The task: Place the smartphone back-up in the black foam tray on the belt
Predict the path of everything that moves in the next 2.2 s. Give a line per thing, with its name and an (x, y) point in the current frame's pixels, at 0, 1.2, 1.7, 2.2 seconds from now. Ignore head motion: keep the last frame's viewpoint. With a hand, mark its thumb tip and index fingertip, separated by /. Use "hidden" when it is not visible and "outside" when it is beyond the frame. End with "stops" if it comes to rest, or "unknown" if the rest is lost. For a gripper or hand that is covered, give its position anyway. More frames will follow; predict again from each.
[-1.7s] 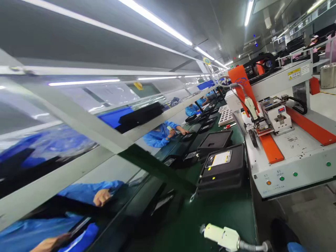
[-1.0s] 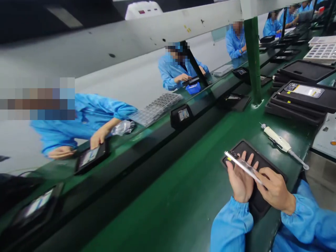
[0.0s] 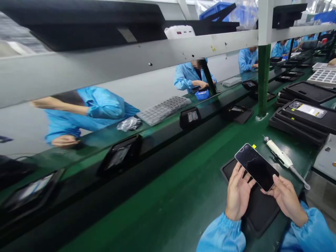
smartphone with yellow tab: (257, 167) hidden hidden (232, 193)
smartphone with yellow tab: hidden outside outside (313, 170)
right hand: (274, 175)/(266, 177) outside unknown

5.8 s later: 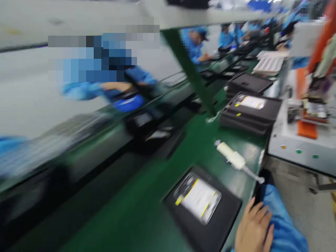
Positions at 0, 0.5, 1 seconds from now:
left hand: (274, 230)/(278, 216) outside/(264, 250) outside

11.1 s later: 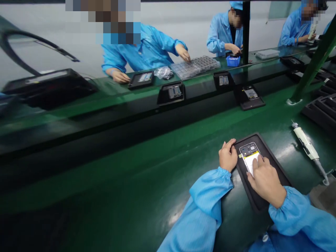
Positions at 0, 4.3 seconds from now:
smartphone with yellow tab: (254, 161) (254, 122)
black foam tray: (261, 172) (250, 133)
left hand: (232, 147)/(237, 140) (255, 159)/(260, 155)
right hand: (249, 172)/(252, 161) (281, 175)/(280, 164)

